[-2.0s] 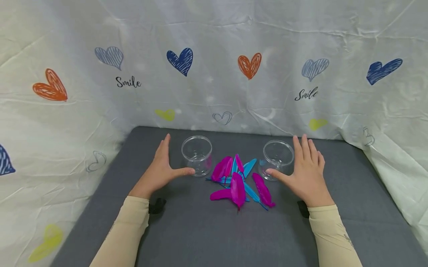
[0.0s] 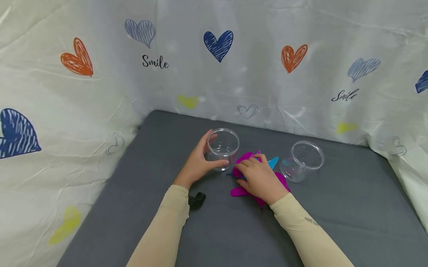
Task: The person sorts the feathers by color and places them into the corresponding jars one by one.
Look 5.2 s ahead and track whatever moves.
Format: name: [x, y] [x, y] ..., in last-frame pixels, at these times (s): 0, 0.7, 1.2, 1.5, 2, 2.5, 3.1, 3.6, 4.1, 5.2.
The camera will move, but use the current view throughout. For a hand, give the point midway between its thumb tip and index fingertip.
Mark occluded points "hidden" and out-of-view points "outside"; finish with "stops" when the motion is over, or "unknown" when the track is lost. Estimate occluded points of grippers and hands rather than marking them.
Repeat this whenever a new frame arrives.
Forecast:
magenta feather: [241, 161] [241, 160] [241, 160] [241, 160] [241, 159] [240, 160] [252, 136] [230, 135] [220, 140] [219, 149]
right hand: [223, 173] [223, 174] [222, 173] [226, 171] [221, 175] [227, 164] [239, 141] [219, 139] [208, 144] [204, 151]

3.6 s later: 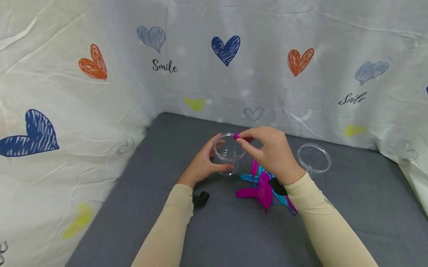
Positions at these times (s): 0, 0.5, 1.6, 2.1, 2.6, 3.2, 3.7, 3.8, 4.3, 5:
magenta feather: [237, 136] [226, 142] [225, 151] [225, 159] stops
broad magenta feather: [265, 191] [265, 191] [265, 191] [265, 191] [265, 191] [265, 191] [269, 190] [269, 190] [270, 188] [270, 182]
right hand: [225, 141] [215, 145] [211, 152] [213, 151] [235, 166] [253, 204] [254, 213] [255, 213] [259, 209] [266, 192]

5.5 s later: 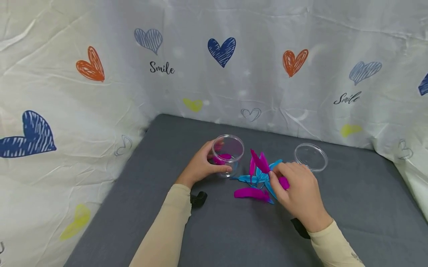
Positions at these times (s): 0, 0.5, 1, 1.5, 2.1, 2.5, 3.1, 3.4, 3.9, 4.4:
broad magenta feather: [259, 162] [246, 145] [235, 145] [233, 149] [230, 152] [226, 159] stops
right hand: [259, 175] [246, 157] [233, 150] [228, 151] [223, 153] [221, 155] [239, 161] [251, 171] [258, 178] [258, 179]

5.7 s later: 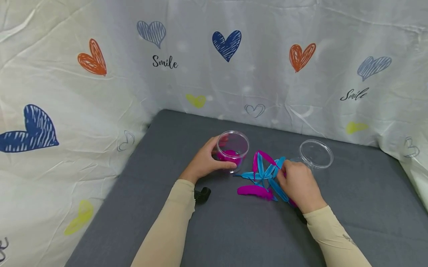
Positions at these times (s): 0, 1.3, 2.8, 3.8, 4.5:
narrow magenta feather: [267, 157] [249, 142] [232, 143] [235, 151] [235, 151]
right hand: [270, 173] [255, 155] [232, 143] [248, 154] [242, 173]

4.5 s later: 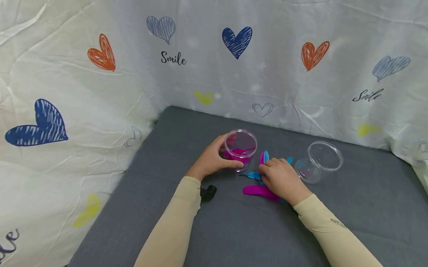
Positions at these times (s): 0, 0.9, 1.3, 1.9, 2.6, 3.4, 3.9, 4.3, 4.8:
small magenta feather: [261, 159] hidden hidden hidden [266, 150] [255, 136] [248, 143] [248, 148] [246, 150]
right hand: [248, 173] [245, 173] [245, 172] [250, 164] [253, 151] [244, 136] [235, 142] [235, 146] [234, 145]

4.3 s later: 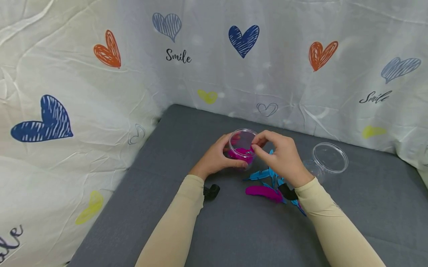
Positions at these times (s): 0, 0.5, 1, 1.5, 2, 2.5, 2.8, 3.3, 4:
right hand: [239, 145] [238, 145] [239, 143] [244, 144] [255, 165] [267, 189] [263, 193] [264, 195] [268, 192]

